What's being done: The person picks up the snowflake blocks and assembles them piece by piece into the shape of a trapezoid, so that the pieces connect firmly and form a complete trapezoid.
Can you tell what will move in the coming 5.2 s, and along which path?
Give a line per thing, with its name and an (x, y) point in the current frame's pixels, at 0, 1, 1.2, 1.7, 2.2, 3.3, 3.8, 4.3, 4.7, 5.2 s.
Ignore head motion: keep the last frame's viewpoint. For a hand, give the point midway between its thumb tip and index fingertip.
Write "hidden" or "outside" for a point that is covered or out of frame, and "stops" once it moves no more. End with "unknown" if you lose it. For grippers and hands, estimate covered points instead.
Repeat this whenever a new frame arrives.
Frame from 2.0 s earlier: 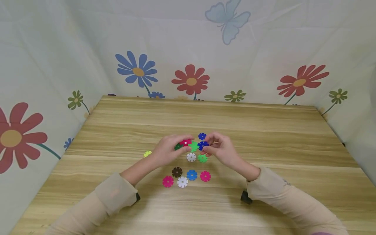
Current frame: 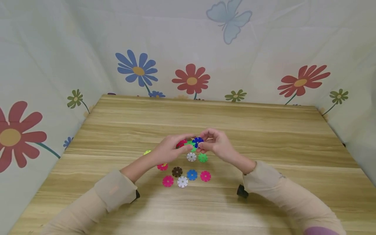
dark blue snowflake block: (197, 142) (190, 141) (190, 142) (190, 143) hidden (193, 143) (194, 142) (194, 141) (192, 140) (184, 139)
light green snowflake block: (203, 157) (203, 157) (203, 157) (202, 159) (206, 158) (203, 142) (202, 141) (201, 140) (199, 139) (192, 137)
left hand: (192, 141) (185, 140) stops
right hand: (194, 141) (197, 146) (197, 152) (199, 158) (203, 157) (200, 140) (200, 139) (200, 138) (197, 140) (200, 165)

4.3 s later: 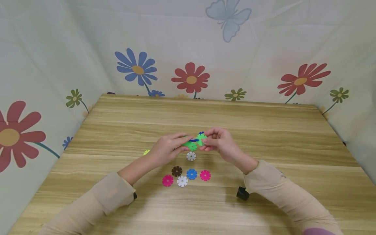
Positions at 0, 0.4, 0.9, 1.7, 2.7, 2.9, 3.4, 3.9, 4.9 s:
multicolored snowflake block chain: (187, 144) (184, 144) (176, 141) (176, 142) (176, 143) (176, 143) (176, 144) (174, 143) (167, 160)
dark blue snowflake block: (194, 140) (192, 139) (184, 138) (183, 138) (183, 140) (184, 141) (184, 143) (182, 141) (180, 145)
light green snowflake block: (201, 140) (199, 138) (192, 137) (191, 138) (192, 140) (193, 142) (192, 144) (191, 143) (189, 142)
pink snowflake block: (205, 175) (205, 175) (205, 175) (206, 176) (206, 145) (205, 142) (202, 143) (200, 142) (195, 138)
left hand: (189, 143) (189, 141) (183, 137) (182, 138) (184, 141) (185, 142) (186, 144) (185, 144) (188, 142)
right hand: (199, 137) (196, 139) (199, 164) (200, 175) (203, 144) (202, 140) (199, 141) (197, 142) (192, 136)

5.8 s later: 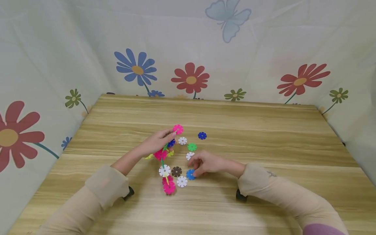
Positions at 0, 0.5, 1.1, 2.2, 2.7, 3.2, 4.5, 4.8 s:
multicolored snowflake block chain: (162, 157) (162, 157) (169, 159) (185, 166) (188, 166) (191, 164) (177, 164) (170, 163)
dark blue snowflake block: (171, 142) (171, 143) (173, 144) (183, 150) (185, 150) (187, 149) (176, 148) (170, 147)
pink snowflake block: (178, 130) (177, 130) (178, 130) (182, 135) (182, 134) (183, 134) (176, 132) (170, 131)
light blue snowflake block: (191, 174) (192, 175) (200, 170) (194, 139) (191, 139) (191, 138) (182, 138) (176, 137)
left hand: (174, 134) (173, 133) (174, 135) (181, 133) (181, 133) (181, 132) (175, 131) (169, 130)
right hand: (187, 170) (188, 173) (197, 167) (193, 139) (190, 139) (189, 138) (186, 144) (187, 152)

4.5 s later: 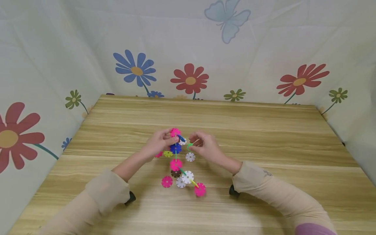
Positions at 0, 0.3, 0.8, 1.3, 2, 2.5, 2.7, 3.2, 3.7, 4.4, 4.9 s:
multicolored snowflake block chain: (176, 164) (169, 164) (166, 163) (167, 164) (175, 165) (182, 165) (184, 164) (187, 162) (188, 163) (190, 163) (195, 159)
dark blue snowflake block: (176, 148) (169, 147) (167, 147) (168, 148) (175, 148) (180, 149) (181, 148) (183, 148) (185, 150) (187, 150) (188, 152)
light green snowflake block: (176, 142) hidden hidden hidden (175, 143) (179, 140) (180, 139) (180, 140) (182, 141) (183, 142) hidden
pink snowflake block: (175, 133) (169, 132) (167, 132) (168, 132) (173, 132) (178, 132) (179, 132) (178, 133) (180, 134) (181, 135) (178, 142)
light blue snowflake block: (182, 138) (175, 138) (173, 137) (173, 138) (179, 138) (184, 138) (186, 138) (186, 138) (187, 140) (188, 140) (186, 143)
white snowflake block: (190, 157) (190, 157) (190, 157) (192, 158) (198, 149) (196, 143) stops
left hand: (174, 132) (169, 131) (165, 131) (166, 131) (172, 131) (176, 133) (177, 134) (178, 136) (181, 139) (183, 139) (188, 142)
right hand: (185, 144) (187, 152) (186, 155) (189, 157) (195, 148) (193, 142) (193, 141) (192, 142) (193, 143) (193, 142) (190, 140)

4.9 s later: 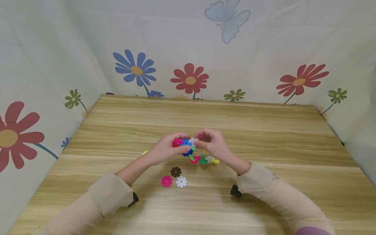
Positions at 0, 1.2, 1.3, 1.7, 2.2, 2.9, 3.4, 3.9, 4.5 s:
multicolored snowflake block chain: (194, 159) (184, 152) (184, 152) (184, 153) (184, 154) (182, 150) (183, 149) (184, 153) (189, 152)
dark blue snowflake block: (188, 152) (174, 144) (174, 144) (174, 145) (174, 145) (173, 145) (173, 145) (175, 146) (181, 146)
pink snowflake block: (177, 142) (164, 133) (164, 133) (164, 134) (164, 135) (163, 134) (163, 134) (164, 135) (169, 138)
light blue snowflake block: (186, 143) (172, 133) (172, 133) (172, 134) (171, 135) (171, 134) (170, 134) (172, 135) (178, 138)
white snowflake block: (193, 142) (179, 135) (179, 135) (179, 136) (178, 136) (177, 136) (177, 135) (179, 136) (186, 138)
white snowflake block: (181, 181) (181, 181) (181, 181) (182, 182) (189, 179) stops
brown snowflake block: (176, 172) (176, 172) (176, 172) (176, 172) (176, 172) (173, 170) (180, 170) (191, 155) (197, 138)
left hand: (188, 142) (172, 133) (172, 134) (173, 134) (172, 135) (171, 134) (171, 134) (173, 135) (180, 137)
right hand: (190, 140) (178, 179) (178, 179) (179, 180) (183, 176) (170, 169) (177, 170) (188, 154) (194, 136)

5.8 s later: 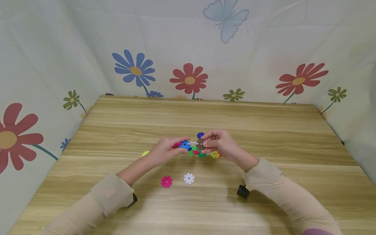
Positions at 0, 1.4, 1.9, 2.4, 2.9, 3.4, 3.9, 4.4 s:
multicolored snowflake block chain: (194, 152) (183, 157) (182, 157) (182, 157) (183, 156) (184, 157) (186, 158) (188, 163)
dark blue snowflake block: hidden (167, 143) (167, 143) (168, 143) (169, 142) (176, 151) (177, 153) (178, 158)
pink snowflake block: (176, 145) (163, 144) (162, 144) (163, 145) (164, 143) (166, 143) (168, 144) hidden
light blue snowflake block: (185, 146) (170, 147) (168, 146) (168, 147) (169, 145) (171, 144) (173, 145) (174, 147)
white snowflake block: (193, 143) (178, 145) (177, 145) (177, 145) (178, 144) (179, 142) (181, 144) (181, 146)
brown snowflake block: (201, 144) (186, 147) (185, 148) (185, 148) (186, 146) (187, 144) (189, 145) (189, 147)
dark blue snowflake block: (200, 135) (200, 135) (200, 136) (201, 137) (205, 139) (205, 138) (200, 144) (198, 148)
left hand: (187, 145) (176, 148) (174, 148) (175, 148) (176, 147) (177, 145) (179, 145) (183, 149)

